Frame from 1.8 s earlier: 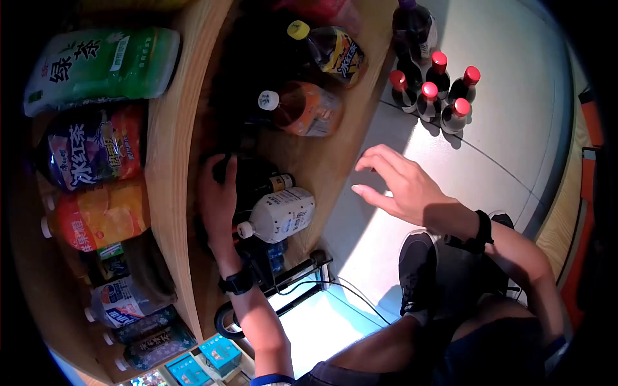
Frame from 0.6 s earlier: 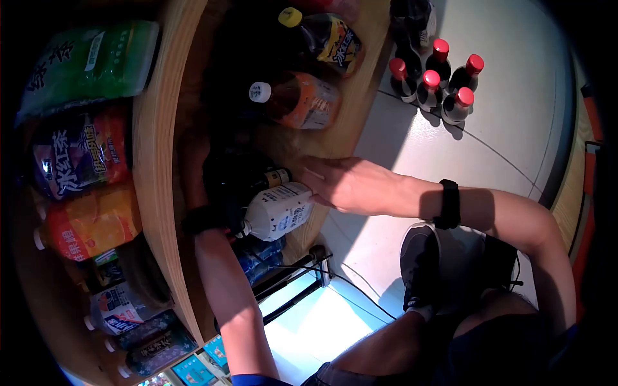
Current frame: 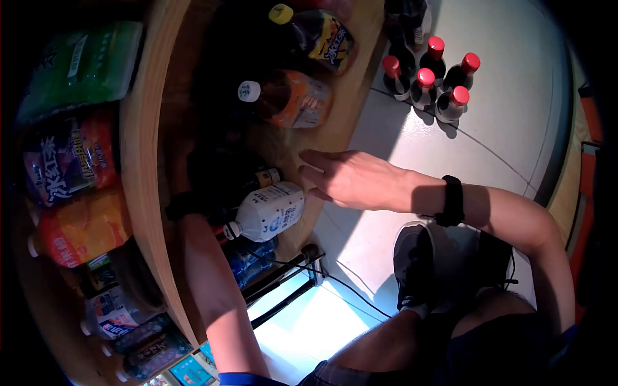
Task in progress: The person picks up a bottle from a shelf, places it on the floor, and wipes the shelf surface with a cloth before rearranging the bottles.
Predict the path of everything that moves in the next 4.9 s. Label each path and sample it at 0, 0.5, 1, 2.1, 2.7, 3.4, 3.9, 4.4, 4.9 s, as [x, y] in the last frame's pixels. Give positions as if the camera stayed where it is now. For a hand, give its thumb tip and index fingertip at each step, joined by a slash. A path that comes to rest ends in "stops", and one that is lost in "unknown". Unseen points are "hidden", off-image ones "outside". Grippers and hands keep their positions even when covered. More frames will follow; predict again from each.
small red-capped wine bottle: hidden hidden hidden [225, 138] [227, 137] [231, 135] [238, 140] [251, 151] [257, 155]
left hand: [198, 126]/[193, 131] [198, 125]/[191, 131] [198, 130]/[191, 134] [199, 125]/[197, 133] [204, 126]/[196, 132] [206, 131]/[196, 137] [209, 138]/[202, 137] [227, 151]/[216, 150] [235, 156]/[226, 154]
right hand: [317, 190]/[309, 168] [323, 187]/[319, 168] [331, 186]/[329, 168] [344, 193]/[347, 177] [348, 194]/[354, 179] [351, 195]/[358, 185] [353, 200]/[363, 186] stops

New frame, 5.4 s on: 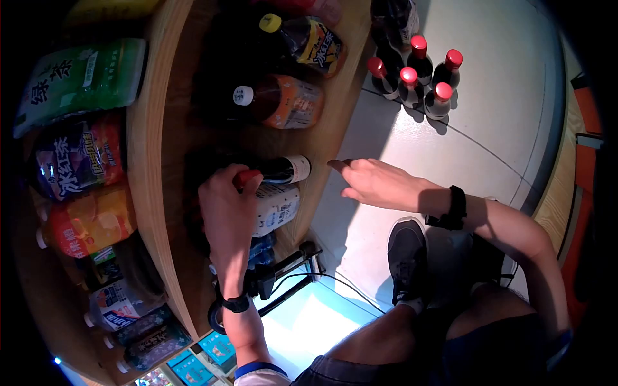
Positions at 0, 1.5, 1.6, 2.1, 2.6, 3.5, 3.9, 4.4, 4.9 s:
small red-capped wine bottle: [277, 172] [347, 187] [354, 185] [396, 175] [438, 160] [479, 128] [482, 120] [474, 111] [467, 115]
left hand: [255, 177]/[247, 171] [351, 192]/[333, 188] [358, 193]/[340, 189] [407, 189]/[388, 155] [444, 194]/[416, 138] [468, 161]/[451, 134] [474, 173]/[457, 139] [479, 169]/[456, 131] [473, 159]/[446, 123]
right hand: [347, 190]/[341, 166] [365, 193]/[360, 160] [366, 195]/[362, 162] [398, 191]/[400, 153] [428, 177]/[437, 141] [465, 141]/[474, 117] [467, 131]/[478, 114] [462, 126]/[471, 102] [455, 126]/[465, 103]

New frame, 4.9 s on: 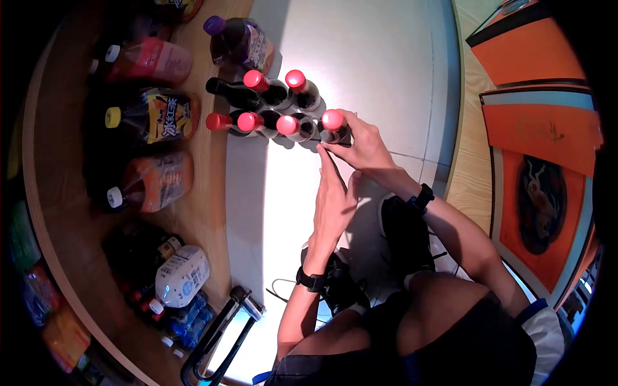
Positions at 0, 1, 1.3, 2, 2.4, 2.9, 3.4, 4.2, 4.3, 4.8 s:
left hand: [354, 168]/[316, 142] [354, 169]/[318, 139] [354, 168]/[317, 139] [357, 166]/[316, 141] [351, 170]/[315, 145] [296, 205]/[284, 192] [199, 236]/[193, 228] [201, 256]/[192, 249] [200, 262]/[190, 255] [188, 285]/[173, 284]
right hand: [324, 143]/[331, 114] [325, 143]/[333, 114] [324, 143]/[332, 116] [324, 143]/[332, 116] [326, 147]/[332, 109] [358, 175]/[369, 126] [311, 224]/[301, 180] [250, 250]/[234, 218] [247, 253]/[233, 223] [249, 257]/[232, 228]

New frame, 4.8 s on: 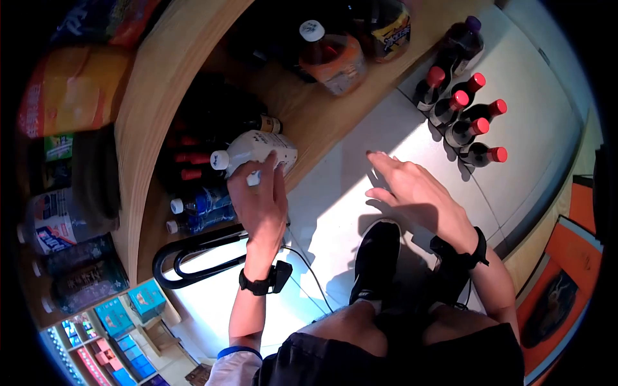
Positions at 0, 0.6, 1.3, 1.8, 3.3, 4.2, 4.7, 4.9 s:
white drink bottle: [257, 154] [256, 157] [255, 160] [248, 165] [247, 157] stops
orange-label tea bottle with white cap: [334, 61] [334, 61] [334, 61] [334, 61] [334, 58] [345, 50] stops
left hand: [280, 168]/[274, 153] [278, 151]/[215, 162] [275, 155]/[221, 155] [265, 160]/[218, 162] [335, 83]/[309, 65] [349, 74]/[316, 54] [312, 94]/[299, 79] [278, 83]/[266, 70]
right hand: [375, 189]/[379, 154] [364, 199]/[365, 166] [349, 200]/[343, 166] [350, 204]/[343, 167] [365, 149]/[360, 105] [365, 138]/[361, 83] [371, 145]/[364, 104] [357, 155]/[344, 125]

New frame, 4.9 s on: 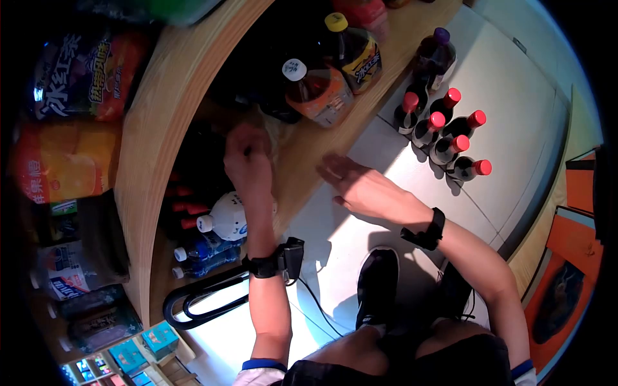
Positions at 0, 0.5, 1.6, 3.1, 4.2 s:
left hand: [258, 132]/[247, 120] [196, 88]/[202, 88] [212, 80]/[204, 84] [215, 86]/[205, 96] [198, 108]/[187, 103]
right hand: [342, 192]/[325, 165] [337, 181]/[322, 163] [311, 173]/[292, 152] [326, 185]/[301, 165] [328, 205]/[305, 171]

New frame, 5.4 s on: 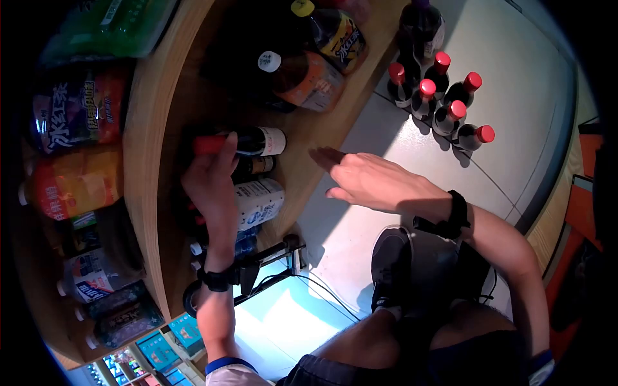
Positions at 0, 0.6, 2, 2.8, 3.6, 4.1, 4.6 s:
large red-capped wine bottle: [246, 142] [307, 177] [445, 202] [475, 202] [510, 172] [508, 147] [500, 119]
left hand: [230, 136]/[232, 143] [305, 182]/[286, 164] [450, 232]/[452, 194] [477, 224]/[472, 182] [474, 211]/[471, 178] [471, 214]/[471, 188] [472, 215]/[473, 197]
right hand: [338, 192]/[348, 181] [345, 200]/[347, 154] [431, 210]/[439, 169] [460, 207]/[473, 174] [492, 171]/[509, 150] [492, 151]/[504, 137] [485, 127]/[497, 112]

